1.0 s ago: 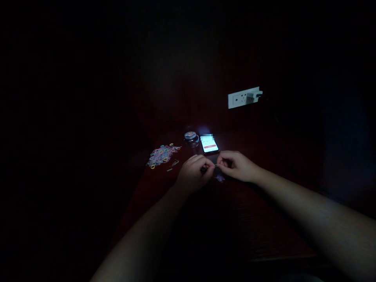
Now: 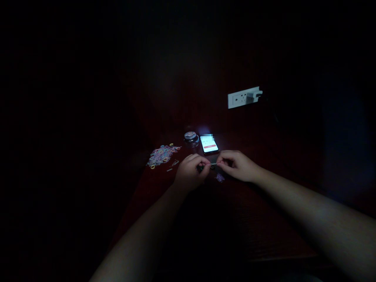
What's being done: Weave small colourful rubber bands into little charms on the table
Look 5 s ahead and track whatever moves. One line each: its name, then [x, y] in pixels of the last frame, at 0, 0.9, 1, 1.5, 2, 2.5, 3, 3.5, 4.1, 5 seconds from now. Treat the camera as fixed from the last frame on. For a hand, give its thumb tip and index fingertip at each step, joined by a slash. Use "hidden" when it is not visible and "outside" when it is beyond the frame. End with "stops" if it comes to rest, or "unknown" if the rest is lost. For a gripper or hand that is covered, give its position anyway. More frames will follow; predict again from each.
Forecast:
small yellowish rubber band: [213, 164] [215, 164] [215, 163] [216, 164] [215, 166] [214, 167] [215, 165] [238, 165] [238, 168] hidden
left hand: [208, 165]/[209, 166] [212, 167]/[212, 168] [212, 167]/[212, 168] [211, 166]/[211, 167] [213, 168]/[212, 169] [214, 169]/[213, 170] [212, 169]/[211, 170] [191, 162]/[190, 163] [179, 165]/[178, 162] [176, 160]/[179, 160]
right hand: [218, 166]/[219, 169] [220, 164]/[219, 166] [220, 164]/[219, 165] [221, 165]/[218, 164] [218, 167]/[217, 168] [217, 167]/[215, 169] [219, 164]/[220, 166] [238, 167]/[241, 169] [238, 168]/[238, 168] [236, 159]/[235, 162]

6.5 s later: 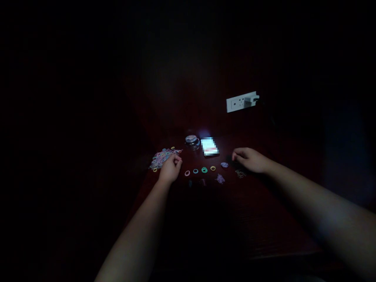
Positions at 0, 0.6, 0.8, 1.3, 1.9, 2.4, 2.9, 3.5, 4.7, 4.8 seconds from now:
small pale rubber band: [182, 161] [185, 162] [191, 160] [216, 167] [216, 165] [218, 166] stops
left hand: [181, 161]/[181, 161] [184, 161]/[184, 161] [190, 160]/[189, 160] [215, 171]/[210, 169] [208, 167]/[204, 165] [198, 165]/[197, 161] [213, 170]/[214, 169] stops
right hand: [235, 158]/[234, 162] [234, 159]/[234, 162] [229, 164]/[230, 166] [217, 170]/[214, 166] [219, 166]/[220, 169] [218, 167]/[219, 169] [219, 168]/[218, 170] [219, 168]/[221, 170] stops

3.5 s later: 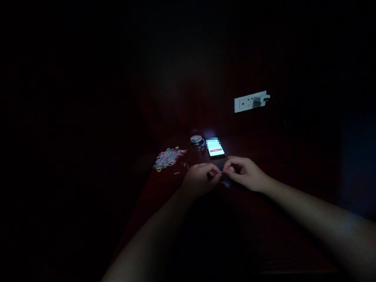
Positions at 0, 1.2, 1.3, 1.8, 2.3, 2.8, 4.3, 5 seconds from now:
small pale rubber band: [222, 173] [222, 173] [222, 172] [222, 173] [223, 174] [223, 174] [221, 172] [242, 167]
left hand: [219, 175]/[219, 175] [218, 174]/[219, 174] [218, 173]/[219, 174] [219, 173]/[219, 174] [221, 178]/[221, 174] [219, 177]/[220, 176] [216, 175]/[218, 175] [194, 169]/[196, 167]
right hand: [224, 171]/[225, 174] [225, 174]/[226, 175] [224, 173]/[226, 175] [225, 173]/[227, 174] [226, 175]/[228, 176] [228, 176]/[229, 177] [224, 174]/[226, 176] [244, 169]/[245, 169]

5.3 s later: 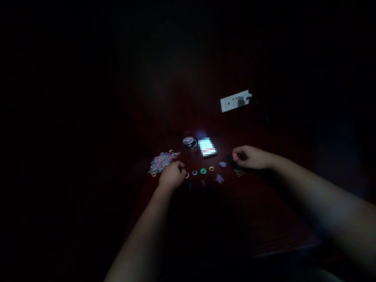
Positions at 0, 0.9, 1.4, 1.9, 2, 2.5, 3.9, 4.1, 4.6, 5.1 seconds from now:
small pale rubber band: hidden hidden hidden hidden hidden [187, 164] [217, 173] stops
left hand: [183, 170]/[184, 168] [175, 170]/[178, 168] [173, 175]/[175, 172] [174, 173]/[174, 172] [174, 173]/[173, 173] [185, 165]/[185, 166] [215, 175]/[214, 175] stops
right hand: [238, 165]/[239, 163] [237, 163]/[238, 162] [241, 171]/[241, 169] [232, 160]/[237, 162] [231, 159]/[236, 162] [227, 168]/[230, 169] [221, 175]/[222, 174] [222, 175]/[222, 174] [220, 174]/[223, 174] [221, 178]/[223, 177]

